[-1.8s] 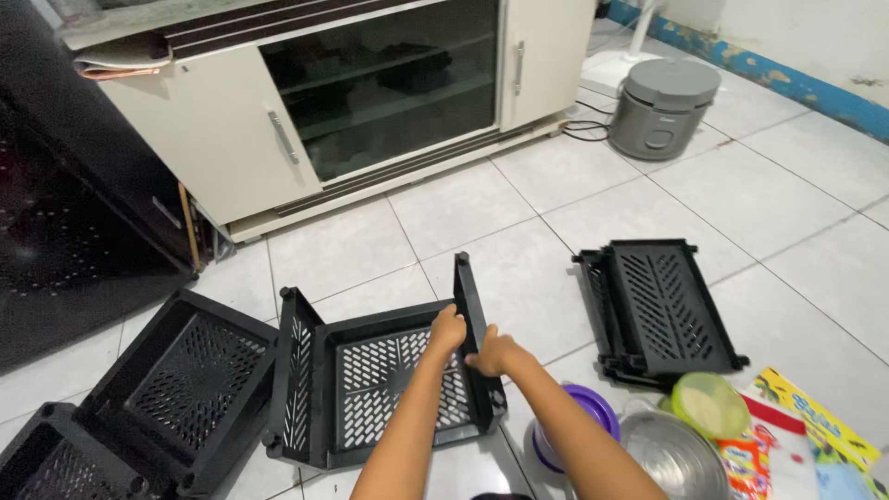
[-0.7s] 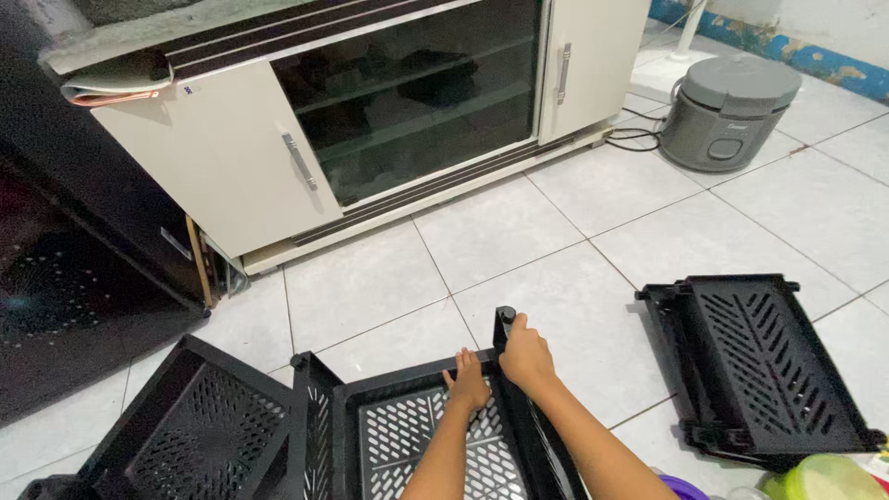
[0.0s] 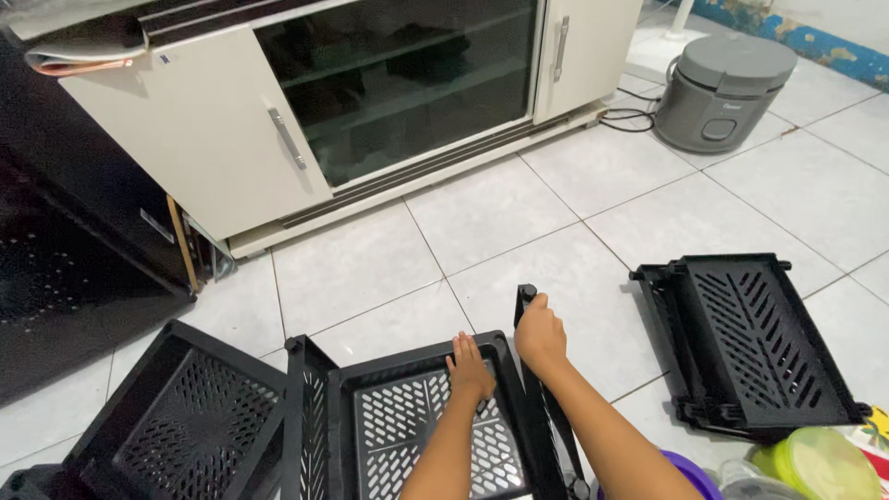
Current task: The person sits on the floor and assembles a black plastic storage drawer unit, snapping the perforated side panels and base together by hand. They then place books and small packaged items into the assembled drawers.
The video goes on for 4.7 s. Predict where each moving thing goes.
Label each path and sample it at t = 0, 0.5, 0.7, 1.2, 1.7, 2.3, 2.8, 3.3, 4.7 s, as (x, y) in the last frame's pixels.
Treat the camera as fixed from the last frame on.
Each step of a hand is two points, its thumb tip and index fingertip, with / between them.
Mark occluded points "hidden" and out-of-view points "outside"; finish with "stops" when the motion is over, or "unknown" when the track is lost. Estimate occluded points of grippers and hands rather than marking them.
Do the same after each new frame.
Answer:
black perforated plastic tray: (428, 437) (431, 438) (429, 439) (432, 438) (427, 444) (437, 456) stops
black slotted side panel: (546, 403) (547, 405) (547, 406) (543, 406) (537, 408) (529, 413) (513, 374) (509, 371) (539, 351)
black perforated plastic tray: (187, 424) (187, 424) (187, 424) (187, 424) (187, 424) (187, 424) (187, 424) (187, 424) (218, 408)
black perforated plastic tray: (35, 486) (35, 486) (35, 486) (35, 486) (35, 486) (35, 486) (35, 486) (35, 486) outside
left hand: (486, 378)/(467, 339) (489, 376)/(470, 340) (495, 386)/(488, 347) (494, 382)/(481, 343) (492, 352)/(473, 335) (510, 302)/(492, 299) (508, 382)/(494, 377) (353, 453)/(328, 435) outside
right hand: (531, 319)/(537, 311) (527, 334)/(540, 311) (526, 334)/(538, 309) (515, 335)/(526, 310) (504, 335)/(519, 311) (498, 336)/(517, 331) (534, 445)/(555, 405) (526, 436)/(546, 393) outside/(279, 474)

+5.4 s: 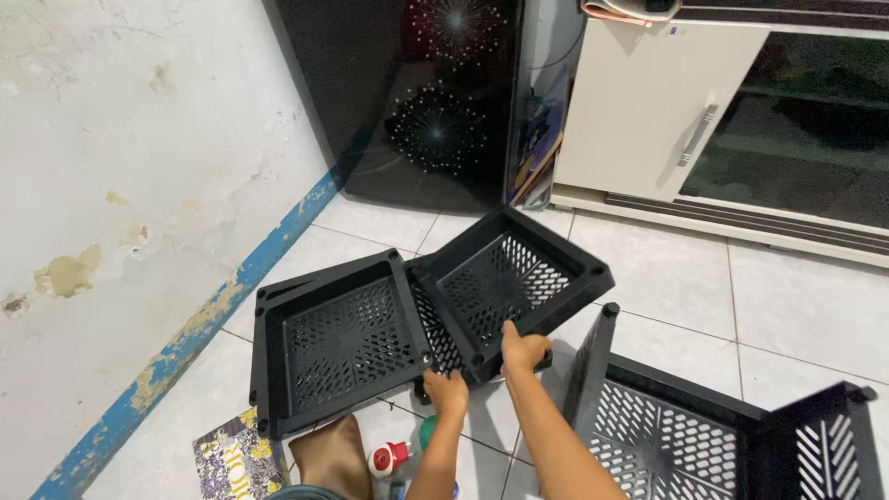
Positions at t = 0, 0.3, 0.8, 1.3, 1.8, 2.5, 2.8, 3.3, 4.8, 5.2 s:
black perforated plastic tray: (506, 285) (545, 251) (697, 337) (710, 394) (733, 399) (734, 385) (720, 401) (704, 407) (689, 447) (701, 437)
left hand: (454, 365)/(429, 365) (520, 372)/(490, 350) (581, 418)/(558, 404) (619, 468)/(608, 457) (570, 405)/(593, 397) (614, 402)/(594, 382) (583, 386)/(575, 391) (560, 410)/(551, 398) outside/(696, 451) (699, 384)/(694, 339)
right hand: (505, 324)/(536, 336) (542, 307)/(554, 319) (621, 463)/(633, 453) outside outside outside outside outside outside (829, 426)/outside

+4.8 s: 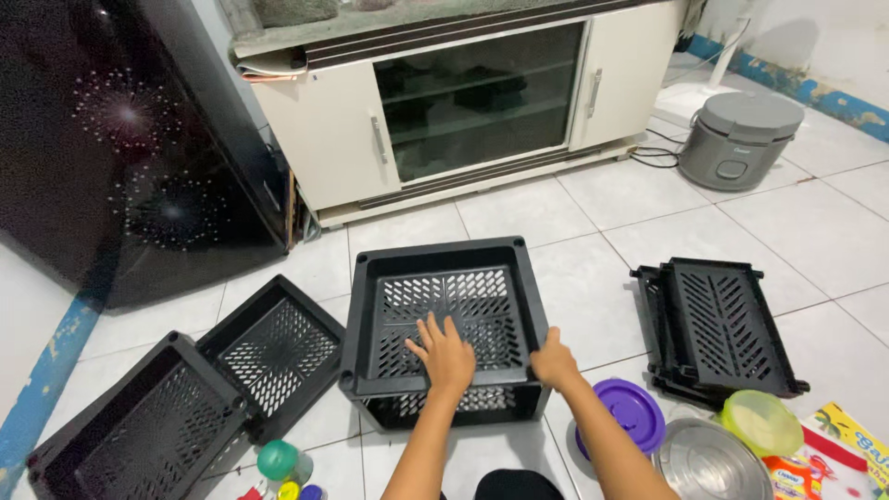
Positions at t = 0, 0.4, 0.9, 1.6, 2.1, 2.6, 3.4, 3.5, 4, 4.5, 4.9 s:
black perforated plastic tray: (444, 319) (451, 303) (450, 309) (445, 292) (452, 307) (449, 312) (435, 310) (446, 314) (466, 305) stops
black slotted side panel: (726, 324) (726, 324) (726, 324) (726, 324) (726, 324) (726, 324) (726, 324) (726, 324) (708, 327) (697, 309) (570, 255)
left hand: (466, 346)/(444, 318) (434, 277)/(419, 251) (381, 260)/(359, 244) (373, 253)/(362, 240) (365, 308)/(345, 303) (373, 329)/(356, 321) (478, 334)/(462, 321) (480, 333)/(466, 318) (644, 327)/(651, 309) (663, 327)/(645, 315) (553, 260)/(547, 246)
right hand: (537, 353)/(552, 337) (506, 261)/(529, 228) (488, 257)/(503, 224) (363, 252)/(361, 237) (355, 291)/(373, 281) (365, 321)/(378, 300) (497, 320)/(527, 281) (503, 315)/(537, 286) (673, 346)/(691, 344) (678, 336)/(683, 331) (600, 330)/(599, 319)

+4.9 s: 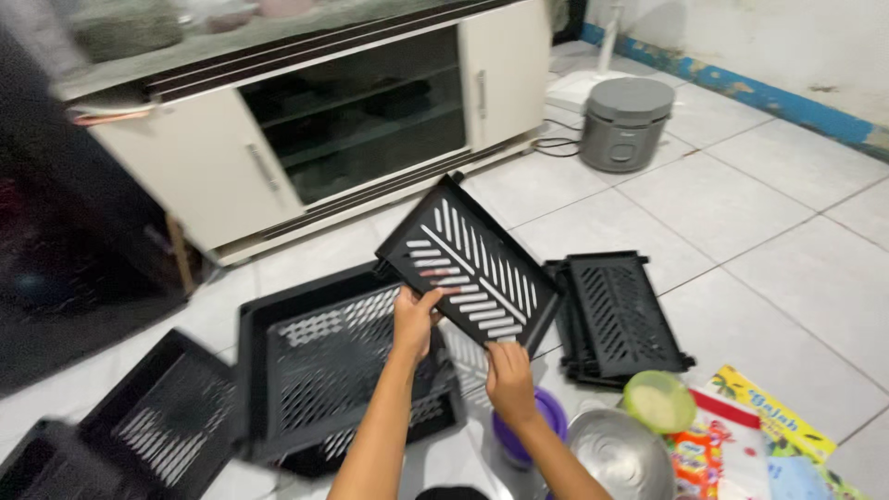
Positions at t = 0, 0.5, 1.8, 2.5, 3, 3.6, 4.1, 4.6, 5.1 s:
black perforated plastic tray: (340, 361) (340, 361) (340, 361) (340, 361) (340, 361) (340, 361) (340, 361) (349, 344) (348, 343)
black slotted side panel: (469, 272) (219, 362) (223, 443) (241, 377) (264, 353) (240, 344) (254, 301) (239, 306) (245, 306)
left hand: (438, 289)/(432, 274) (206, 401)/(171, 376) (255, 366)/(258, 335) (232, 352)/(219, 341) (262, 398)/(232, 375) (251, 361)/(242, 322) (222, 343)/(221, 315) (307, 424)/(278, 391) (311, 417)/(276, 397)
right hand: (491, 354)/(488, 344) (314, 338)/(337, 309) (277, 379)/(243, 334) (273, 340)/(305, 307) (276, 294)/(288, 307) (245, 425)/(251, 359) (280, 368)/(278, 355) (260, 352)/(255, 331) (269, 346)/(261, 323)

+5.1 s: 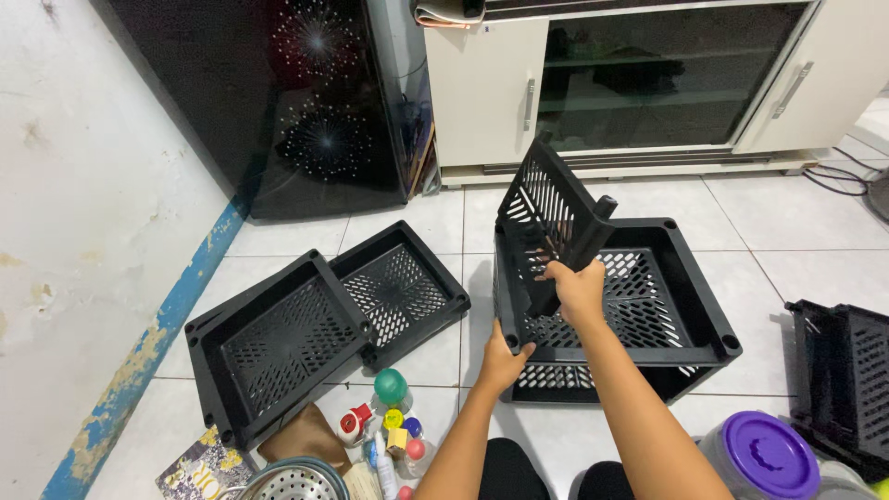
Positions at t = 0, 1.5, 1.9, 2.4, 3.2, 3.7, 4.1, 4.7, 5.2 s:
black perforated plastic tray: (569, 381) (569, 381) (569, 381) (569, 381) (614, 351) hidden hidden hidden hidden
black slotted side panel: hidden hidden hidden hidden (521, 347) (576, 365) (566, 367) (570, 369) (596, 358)
black perforated plastic tray: (611, 296) (602, 291) (601, 289) (601, 292) (601, 277) (577, 238) (569, 237) (557, 241) (535, 243)
black slotted side panel: (550, 225) (511, 239) (511, 238) (511, 239) (515, 253) (590, 294) (591, 297) (607, 300) (615, 282)
left hand: (533, 346)/(501, 316) (536, 346)/(508, 316) (533, 344)/(506, 312) (533, 351)/(499, 316) (509, 328)/(490, 289) (493, 282)/(490, 270) (472, 273)/(489, 283) (498, 298)/(494, 292) (535, 256)/(541, 270)
right hand: (548, 269)/(547, 246) (506, 305)/(508, 299) (510, 304)/(514, 294) (504, 308)/(507, 299) (540, 326)/(536, 298) (697, 297)/(733, 280) (524, 243)/(536, 259) (536, 266)/(555, 280) (548, 250)/(557, 261)

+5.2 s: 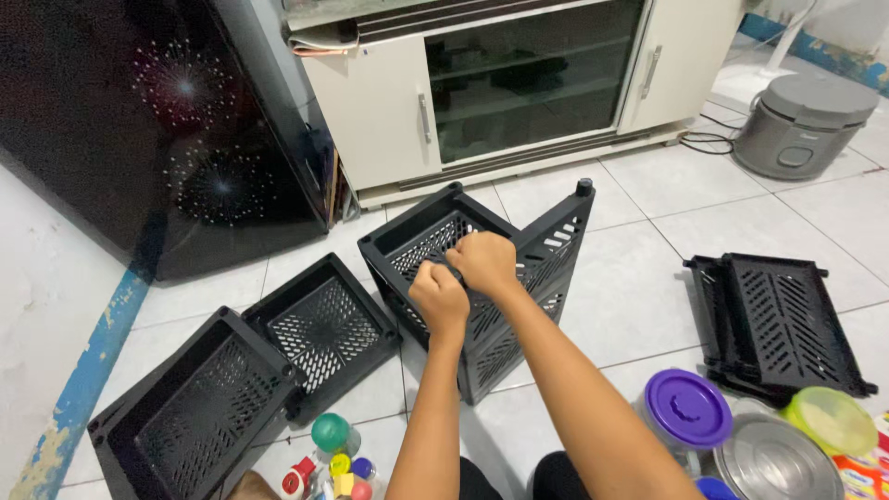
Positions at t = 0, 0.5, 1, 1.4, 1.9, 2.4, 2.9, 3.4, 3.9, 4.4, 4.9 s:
black perforated plastic tray: hidden hidden hidden hidden hidden (512, 351) (491, 358) (501, 360) stops
black slotted side panel: (508, 347) (501, 354) (506, 347) (498, 344) (472, 367) (444, 355) hidden hidden hidden hidden hidden
black slotted side panel: hidden hidden hidden hidden hidden (585, 297) hidden hidden hidden (557, 299) hidden
black perforated plastic tray: (442, 247) (460, 247) (470, 233) (485, 236) (508, 255) (494, 276) stops
black slotted side panel: (521, 271) (497, 287) (492, 287) (489, 285) (449, 302) (404, 273) (394, 243) stops
black slotted side panel: (789, 324) (789, 324) (789, 324) (789, 324) (789, 324) (789, 324) (789, 324) (789, 324) (800, 325) (793, 312) (698, 233)
left hand: (434, 261)/(444, 273) (397, 254)/(395, 263) (479, 242)/(468, 245) (478, 245)/(468, 246) (415, 245)/(379, 245) (413, 253)/(396, 237) (399, 301)/(389, 298) (451, 327)/(412, 327) (715, 340)/(726, 324) (712, 330)/(699, 339) (663, 265)/(654, 252)
right hand: (451, 252)/(463, 261) (488, 242)/(499, 242) (504, 241)/(520, 250) (498, 244)/(515, 260) (455, 277)/(464, 277) (499, 337)/(499, 316) (479, 315)/(489, 321) (487, 310)/(490, 302) (745, 349)/(760, 349) (730, 342)/(738, 341) (674, 307)/(677, 305)

